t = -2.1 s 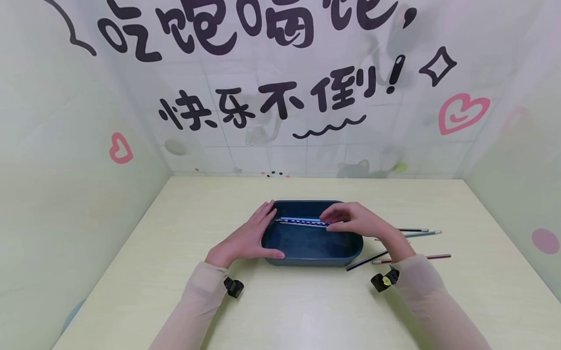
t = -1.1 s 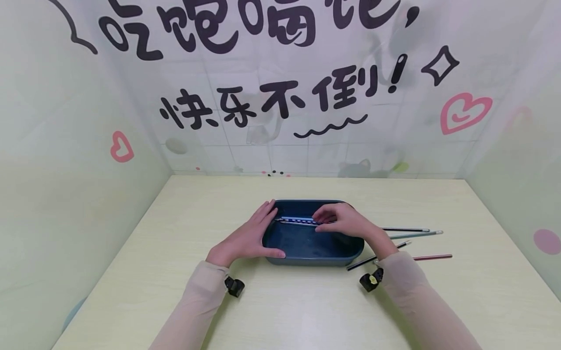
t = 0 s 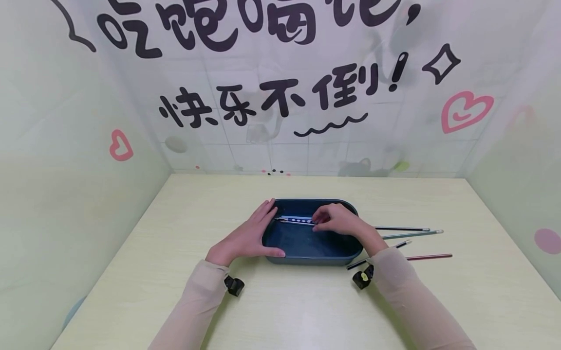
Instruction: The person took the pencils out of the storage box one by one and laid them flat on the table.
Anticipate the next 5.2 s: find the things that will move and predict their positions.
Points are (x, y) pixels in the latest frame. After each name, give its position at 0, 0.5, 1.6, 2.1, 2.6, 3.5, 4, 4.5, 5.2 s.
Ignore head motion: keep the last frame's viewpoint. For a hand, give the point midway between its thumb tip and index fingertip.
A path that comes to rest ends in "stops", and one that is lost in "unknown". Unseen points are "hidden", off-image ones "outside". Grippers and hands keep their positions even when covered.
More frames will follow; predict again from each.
teal pencil: (309, 224) (309, 224) (312, 233) (311, 232) (311, 230) (322, 226) (337, 222) (358, 220) (379, 219)
right hand: (305, 225) (306, 226) (305, 231) (306, 231) (306, 230) (319, 225) (335, 221) (353, 221) (372, 220)

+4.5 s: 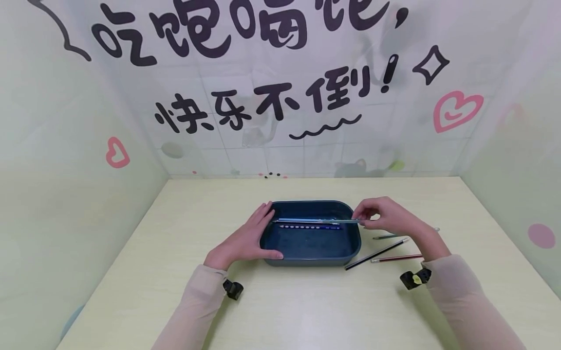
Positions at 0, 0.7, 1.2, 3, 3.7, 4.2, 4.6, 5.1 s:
teal pencil: (354, 221) (375, 219) (387, 216) (397, 222) stops
right hand: (350, 222) (369, 219) (381, 218) (391, 223) (389, 223) (388, 220) (384, 218) (375, 218)

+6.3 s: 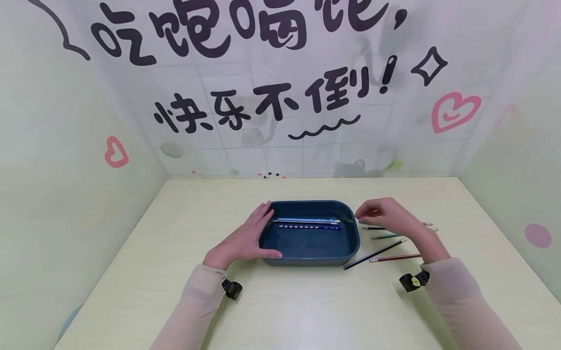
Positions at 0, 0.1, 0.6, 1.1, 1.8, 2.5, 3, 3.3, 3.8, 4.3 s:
dark blue pencil with white dots: (307, 227) (307, 227) (307, 227) (307, 227) (307, 227) (307, 227) (308, 228) (311, 234) stops
right hand: (350, 219) (348, 219) (339, 220) (329, 219) (314, 224) (306, 228) (307, 231) (308, 233) stops

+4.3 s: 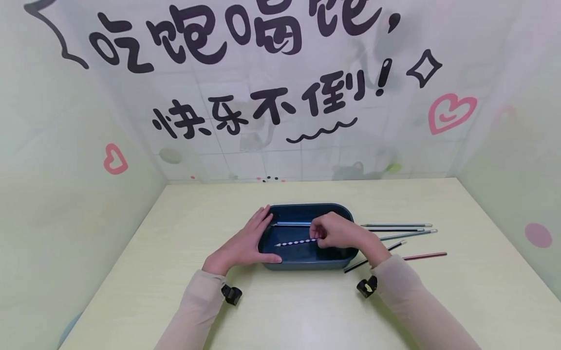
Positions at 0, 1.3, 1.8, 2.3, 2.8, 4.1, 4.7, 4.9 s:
dark blue pencil with white dots: (311, 240) (339, 223) (355, 223) (371, 217) (384, 216) (393, 218) stops
right hand: (308, 241) (339, 224) (352, 224) (368, 221) (379, 218) (387, 219) stops

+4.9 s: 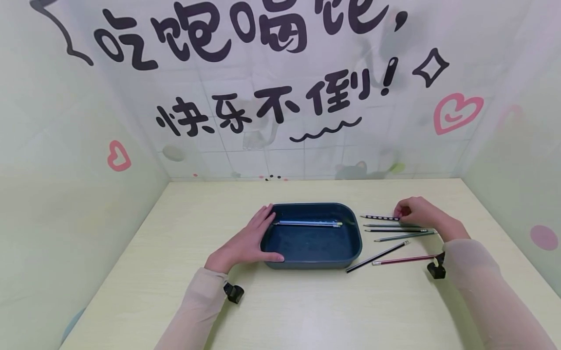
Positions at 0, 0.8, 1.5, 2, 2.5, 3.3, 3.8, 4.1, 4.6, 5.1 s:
right hand: (389, 219) (387, 218) (374, 214) (360, 214) (344, 215) (324, 219) (314, 223) (312, 225) (309, 228) (308, 228)

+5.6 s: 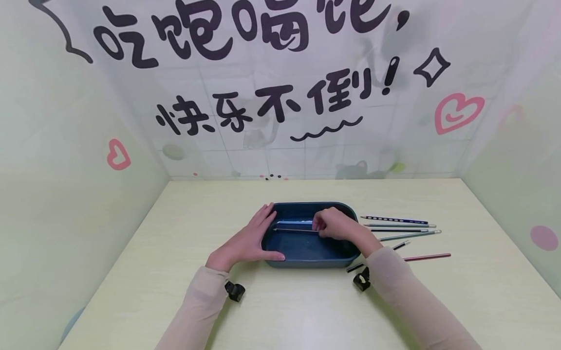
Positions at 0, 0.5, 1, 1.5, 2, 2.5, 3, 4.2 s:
dark pencil with silver stripes: (308, 230) (309, 232) (321, 226) (341, 218) (365, 212) (387, 208) (393, 211) (395, 215)
right hand: (310, 232) (313, 232) (325, 225) (345, 218) (369, 213) (384, 210) (391, 212) (396, 214)

